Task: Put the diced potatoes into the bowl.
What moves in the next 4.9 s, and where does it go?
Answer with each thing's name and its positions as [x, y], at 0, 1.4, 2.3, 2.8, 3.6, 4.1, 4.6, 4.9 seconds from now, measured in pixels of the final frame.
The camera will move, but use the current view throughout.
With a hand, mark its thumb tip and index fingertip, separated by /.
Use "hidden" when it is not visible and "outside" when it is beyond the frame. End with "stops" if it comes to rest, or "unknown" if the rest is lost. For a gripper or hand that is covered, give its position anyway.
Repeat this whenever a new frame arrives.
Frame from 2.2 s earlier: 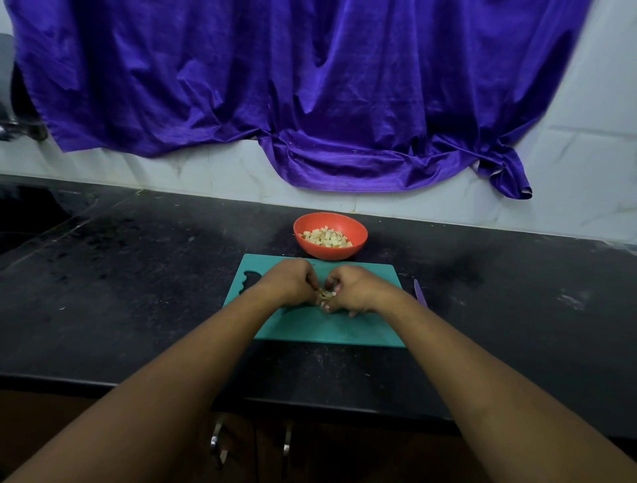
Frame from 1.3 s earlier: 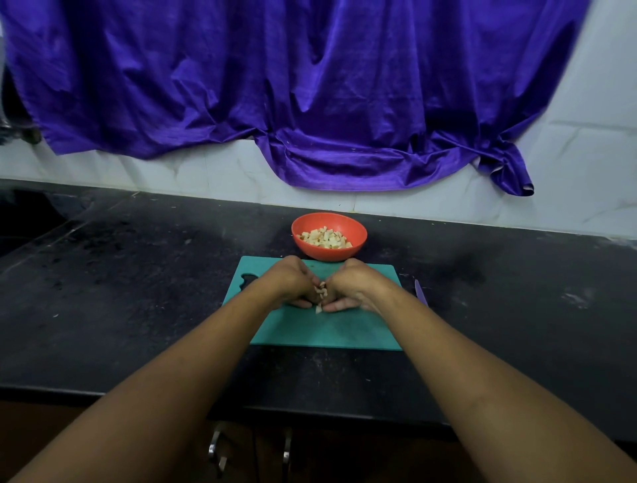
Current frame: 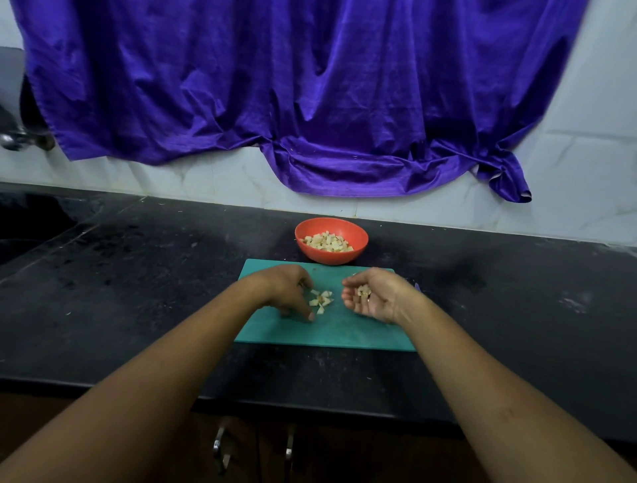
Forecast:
left hand: [313, 317]/[311, 289] [313, 290]/[315, 287] [317, 296]/[310, 293] [326, 296]/[326, 293] [322, 290]/[322, 289] [347, 278]/[350, 277] [321, 280]/[330, 275] [320, 307]/[316, 301]
right hand: [345, 288]/[342, 289] [355, 275]/[343, 290] [369, 277]/[355, 283] [368, 279]/[354, 285] [367, 281]/[353, 288] [359, 280]/[339, 283] [367, 277]/[349, 283] [368, 277]/[352, 285]

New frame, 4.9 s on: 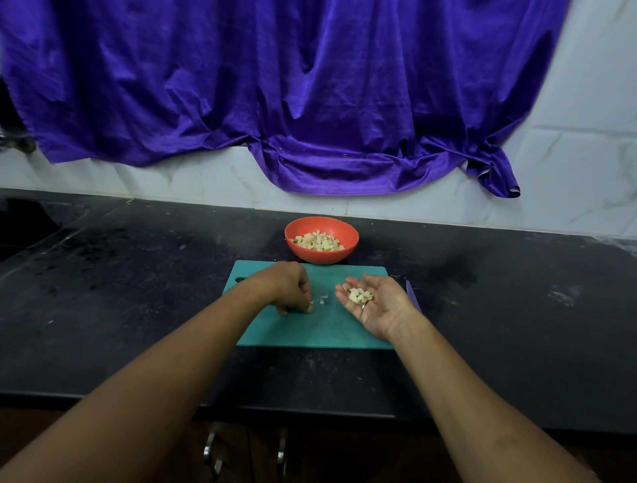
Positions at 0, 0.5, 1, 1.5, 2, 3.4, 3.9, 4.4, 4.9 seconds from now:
handful of diced potatoes: [360, 296] [348, 296] [340, 287] [342, 217] [318, 237] stops
left hand: [310, 308]/[307, 302] [335, 281]/[336, 282] [322, 272]/[330, 267] [300, 277]/[304, 276] [299, 279]/[303, 276] [309, 297]/[304, 295] [309, 296]/[306, 295] [313, 295]/[315, 294] [312, 282]/[314, 287]
right hand: [359, 276]/[342, 284] [348, 275]/[331, 283] [341, 270]/[323, 277] [352, 184]/[341, 201] [326, 210]/[322, 214] [324, 299]/[324, 294] [328, 303]/[324, 296] [323, 302]/[326, 294] [334, 289]/[332, 286]

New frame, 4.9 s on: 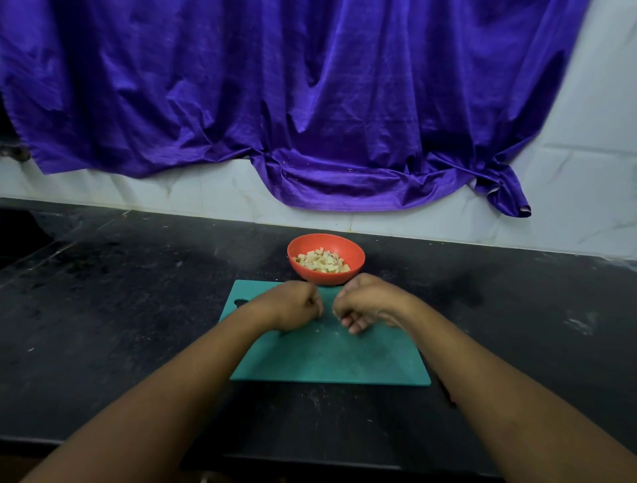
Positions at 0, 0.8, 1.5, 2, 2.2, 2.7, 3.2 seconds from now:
left hand: [317, 307]/[318, 313] [310, 247]/[316, 245] [305, 253]/[310, 249] [293, 255]/[294, 247] [288, 267]/[297, 265] [280, 272]/[283, 253] [329, 341]/[308, 305]
right hand: [340, 315]/[338, 312] [342, 245]/[329, 244] [335, 243]/[323, 243] [350, 255]/[349, 243] [352, 261]/[353, 263] [377, 263]/[374, 261] [431, 350]/[432, 344]

